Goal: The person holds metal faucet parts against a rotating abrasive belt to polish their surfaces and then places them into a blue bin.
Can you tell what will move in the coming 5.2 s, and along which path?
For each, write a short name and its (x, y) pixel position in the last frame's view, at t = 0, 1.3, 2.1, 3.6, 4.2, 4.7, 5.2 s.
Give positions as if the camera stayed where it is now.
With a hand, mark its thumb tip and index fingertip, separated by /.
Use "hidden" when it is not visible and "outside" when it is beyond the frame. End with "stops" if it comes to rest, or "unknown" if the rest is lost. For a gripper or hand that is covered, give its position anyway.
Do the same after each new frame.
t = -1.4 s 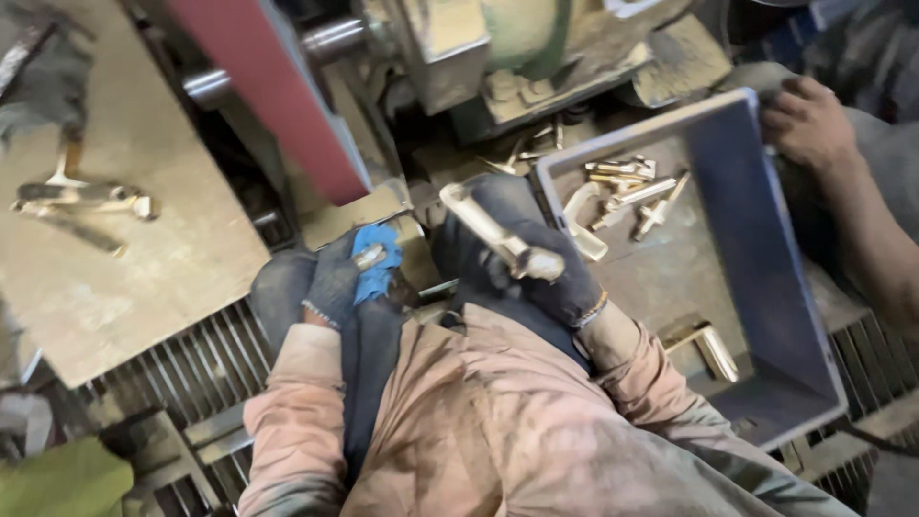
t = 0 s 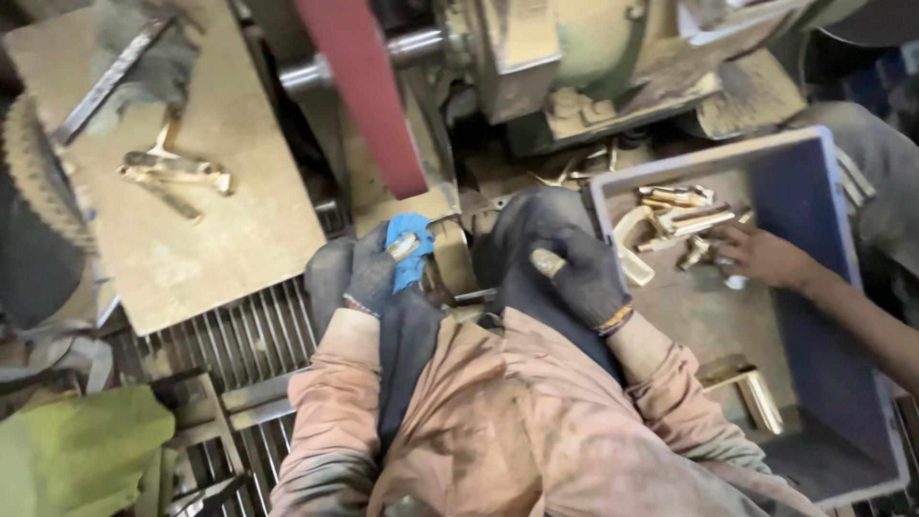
brass faucet lever handle: (167, 195) (124, 188) (238, 287) (443, 288) (453, 256) (443, 251) (448, 249)
blue cloth: (409, 248) (216, 257) (269, 327) (377, 319) (340, 352) (330, 328) (340, 311)
left hand: (413, 238)/(417, 222) (186, 212)/(157, 220) (256, 314)/(262, 305) (365, 294)/(383, 282) (356, 358)/(322, 331) (336, 325)/(316, 306) (353, 312)/(337, 289)
right hand: (540, 255)/(543, 232) (532, 235)/(537, 212) (544, 237)/(549, 214) (474, 312)/(463, 292) (480, 287)/(469, 266) (486, 251)/(468, 269) (491, 243)/(465, 266)

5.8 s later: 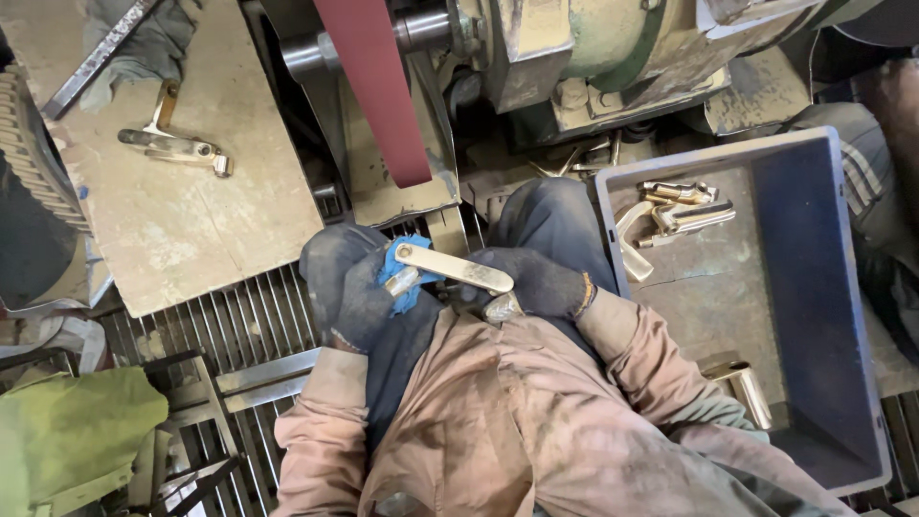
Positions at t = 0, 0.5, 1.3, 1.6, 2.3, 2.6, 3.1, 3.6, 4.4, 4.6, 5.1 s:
brass faucet lever handle: (452, 267) (459, 211) (449, 191) (438, 191) (445, 187) (454, 188) (431, 192) (460, 190) (454, 186) (456, 188) (430, 196)
blue cloth: (404, 270) (420, 233) (418, 216) (410, 213) (416, 212) (421, 215) (411, 218) (427, 217) (422, 215) (422, 216) (409, 219)
left hand: (413, 271)/(411, 246) (423, 219)/(430, 206) (415, 195)/(418, 188) (405, 198)/(407, 182) (410, 193)/(416, 183) (417, 192)/(423, 186) (412, 200)/(416, 192) (422, 194)/(427, 184) (418, 190)/(425, 188) (418, 190)/(425, 188) (403, 195)/(411, 191)
right hand: (480, 275)/(445, 280) (481, 248)/(484, 245) (455, 212)/(460, 196) (437, 207)/(441, 184) (448, 208)/(450, 191) (461, 208)/(464, 193) (439, 207)/(441, 194) (469, 210)/(472, 201) (465, 207)/(467, 197) (468, 209)/(471, 198) (439, 204)/(438, 206)

